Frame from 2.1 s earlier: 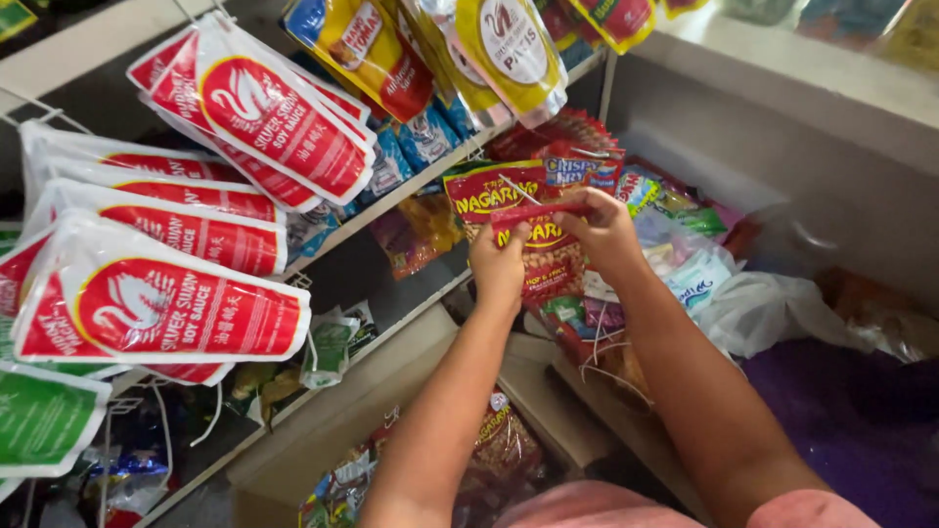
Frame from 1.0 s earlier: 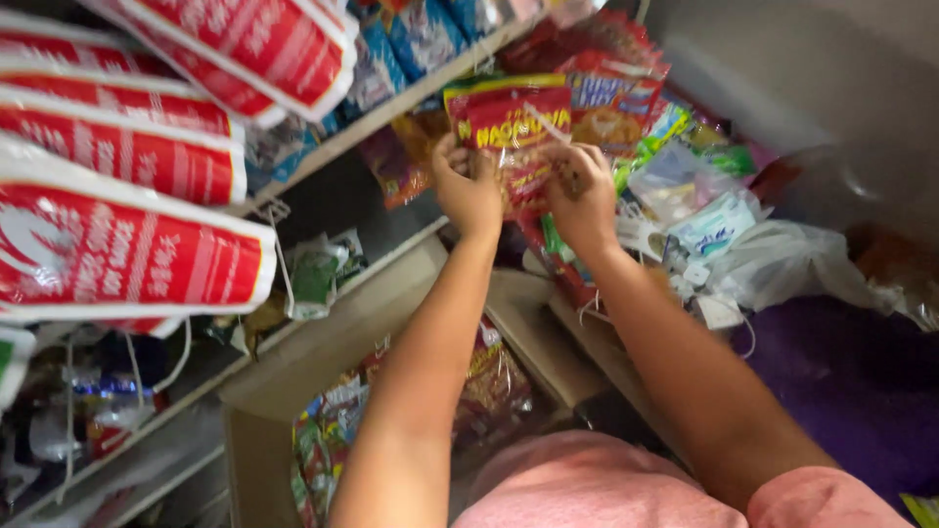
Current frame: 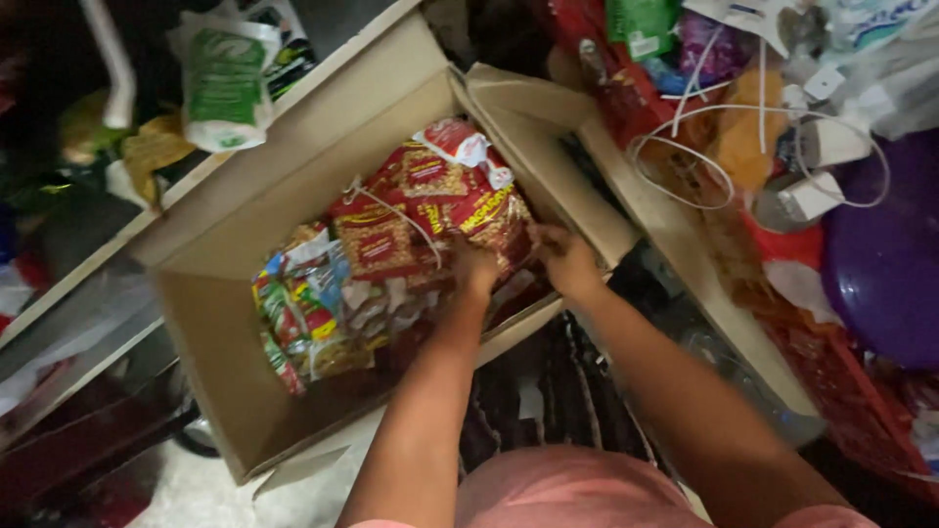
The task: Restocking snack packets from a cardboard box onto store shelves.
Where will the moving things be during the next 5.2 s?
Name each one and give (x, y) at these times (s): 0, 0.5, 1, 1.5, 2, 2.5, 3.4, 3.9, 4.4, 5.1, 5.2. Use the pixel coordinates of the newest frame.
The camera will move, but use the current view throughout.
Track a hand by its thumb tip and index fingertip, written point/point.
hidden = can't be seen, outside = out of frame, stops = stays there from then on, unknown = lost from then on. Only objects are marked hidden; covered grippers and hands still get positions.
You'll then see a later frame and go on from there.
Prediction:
red Nagaraya nut packet: (491, 227) (496, 226) (738, 186) outside outside outside hidden hidden outside stops
left hand: (494, 240)/(466, 221) (494, 241)/(486, 240) (657, 157)/(650, 108) outside outside outside (455, 270)/(459, 267) (452, 243)/(452, 216) (489, 219)/(487, 226) (550, 251)/(525, 186) (538, 169)/(498, 40)
right hand: (536, 247)/(531, 230) (540, 237)/(540, 217) (797, 73)/outside outside outside outside (508, 256)/(510, 242) (498, 273)/(498, 261) (504, 226)/(500, 232) outside/(521, 27) outside

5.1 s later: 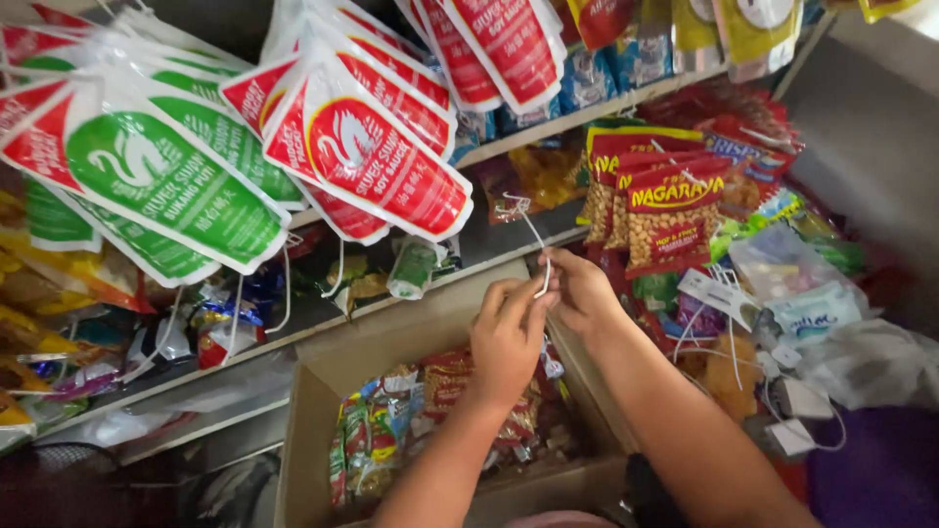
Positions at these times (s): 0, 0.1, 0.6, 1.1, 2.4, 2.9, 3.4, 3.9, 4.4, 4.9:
white wire display hook: (534, 235) (540, 210) (544, 163) (539, 167) hidden hidden hidden (585, 180) stops
red Nagaraya nut packet: hidden hidden hidden hidden (502, 399) (502, 399) (503, 400) (502, 372) (552, 388) (665, 308)
left hand: (547, 295)/(543, 274) (547, 266)/(543, 239) (554, 210)/(558, 191) (550, 186)/(556, 169) (496, 373)/(493, 370) (496, 425)/(485, 413) (504, 428)/(505, 414) (528, 435)/(519, 425) (531, 357)/(534, 340) (673, 270)/(658, 257)
right hand: (548, 247)/(546, 258) (550, 229)/(545, 236) (559, 193)/(553, 199) (553, 181)/(550, 189) (538, 358)/(535, 363) (531, 416)/(528, 417) (530, 394)/(523, 420) (525, 378)/(513, 338) (592, 398)/(587, 352) (718, 278)/(718, 257)

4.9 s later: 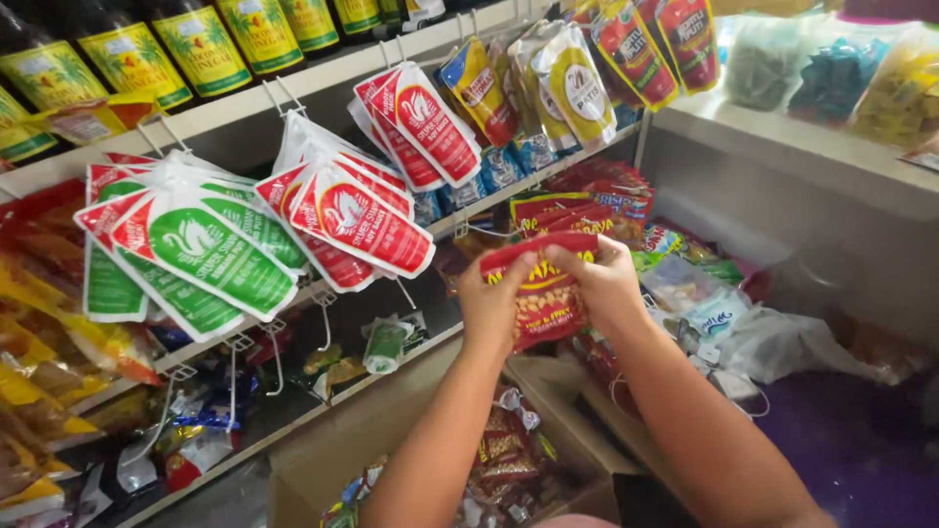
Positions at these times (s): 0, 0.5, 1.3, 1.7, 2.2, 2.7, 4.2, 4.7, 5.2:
red Nagaraya nut packet: (543, 290) (521, 258) (512, 240) (508, 242) (461, 240) stops
red Nagaraya nut packet: hidden hidden hidden hidden hidden (479, 401) (509, 391) (533, 318) (548, 263)
left hand: (529, 255)/(520, 252) (500, 231)/(496, 229) (488, 233)/(485, 234) (486, 239)/(483, 240) (447, 245)/(440, 253) (441, 336)/(440, 338) (500, 449)/(496, 433) (509, 299)/(500, 295) (514, 230)/(506, 234)
right hand: (550, 251)/(549, 241) (523, 222)/(521, 217) (512, 226)/(514, 216) (508, 233)/(514, 225) (477, 274)/(478, 252) (475, 328)/(468, 319) (522, 360)/(507, 364) (542, 294)/(539, 290) (554, 230)/(550, 225)

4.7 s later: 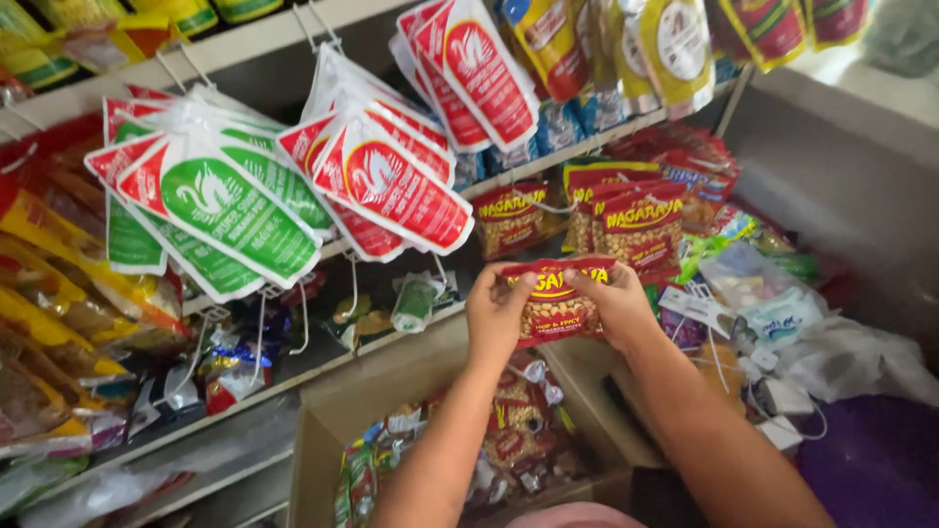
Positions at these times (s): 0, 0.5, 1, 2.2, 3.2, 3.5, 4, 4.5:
red Nagaraya nut packet: (555, 299) (578, 246) (562, 244) (505, 203) stops
red Nagaraya nut packet: hidden hidden hidden hidden (458, 383) (472, 402) (524, 348) (565, 241)
left hand: (531, 277)/(523, 270) (545, 205)/(536, 208) (525, 209)/(523, 206) (481, 265)/(452, 249) (463, 414)/(442, 417) (480, 422)/(477, 422) (518, 380)/(501, 370) (551, 227)/(544, 221)
right hand: (568, 276)/(566, 270) (591, 210)/(589, 202) (569, 213)/(568, 204) (506, 296)/(521, 257) (494, 413)/(489, 405) (498, 409)/(502, 402) (532, 332)/(528, 329) (578, 220)/(582, 207)

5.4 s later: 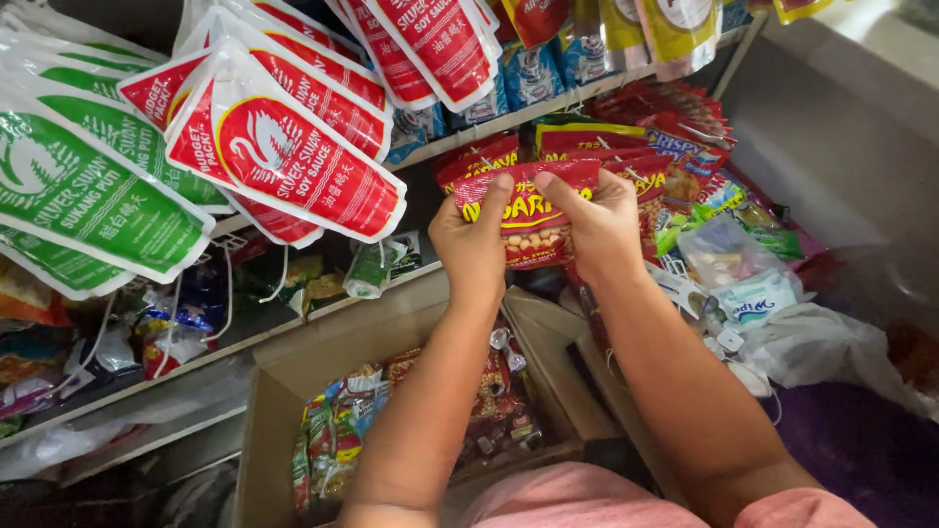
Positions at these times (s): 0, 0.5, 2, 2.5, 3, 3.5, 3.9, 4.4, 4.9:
red Nagaraya nut packet: (531, 216) (529, 221) hidden hidden hidden (492, 217) stops
red Nagaraya nut packet: (423, 359) (423, 359) (423, 359) (423, 359) (430, 392) (448, 370) (492, 351) (546, 307) (555, 273)
left hand: (501, 181)/(499, 181) (498, 192)/(494, 188) (402, 399)/(394, 389) (389, 392)/(380, 373) (397, 409)/(401, 406) (433, 403)/(427, 398) (516, 421)/(513, 405) (528, 276)/(513, 258) (515, 234)/(506, 221)
right hand: (543, 180)/(543, 167) (537, 190)/(540, 179) (436, 394)/(434, 387) (438, 397)/(441, 373) (458, 409)/(465, 408) (482, 374)/(484, 369) (529, 331)/(526, 307) (569, 263)/(567, 249) (573, 216)/(565, 206)

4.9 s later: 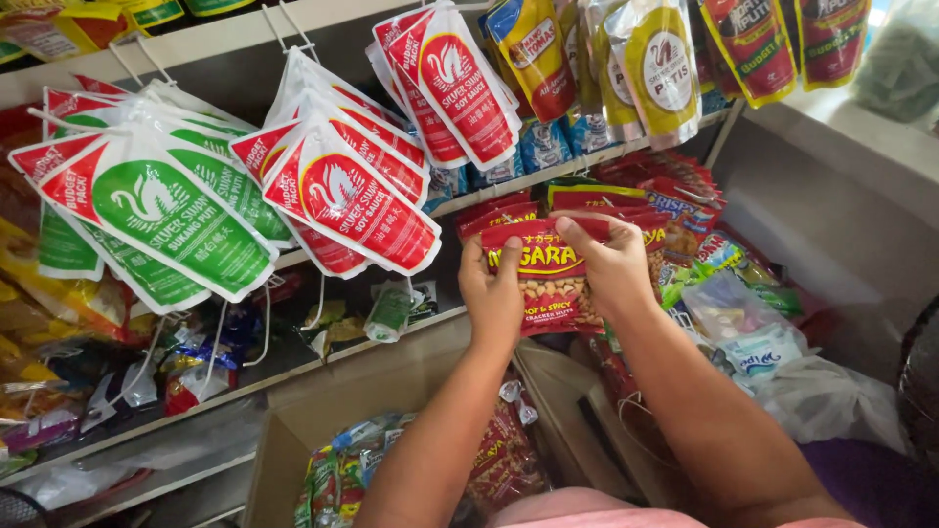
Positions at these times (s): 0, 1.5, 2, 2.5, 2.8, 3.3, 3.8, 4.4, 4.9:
red Nagaraya nut packet: (549, 274) hidden hidden (515, 238) stops
red Nagaraya nut packet: hidden (496, 425) (501, 424) (506, 417) (493, 414) (519, 358) (551, 297) (554, 279) (552, 278)
left hand: (512, 240)/(504, 230) (476, 429)/(468, 425) (483, 422)/(468, 416) (493, 403)/(485, 403) (491, 419)/(482, 423) (500, 361)/(484, 362) (538, 266)/(524, 250) (531, 247)/(518, 236) (536, 244)/(518, 230)
right hand: (562, 221)/(555, 214) (507, 440)/(501, 429) (514, 436)/(507, 426) (528, 435)/(524, 426) (538, 432)/(535, 422) (539, 323)/(544, 318) (573, 258)/(591, 255) (567, 233)/(580, 228) (563, 239)/(576, 234)

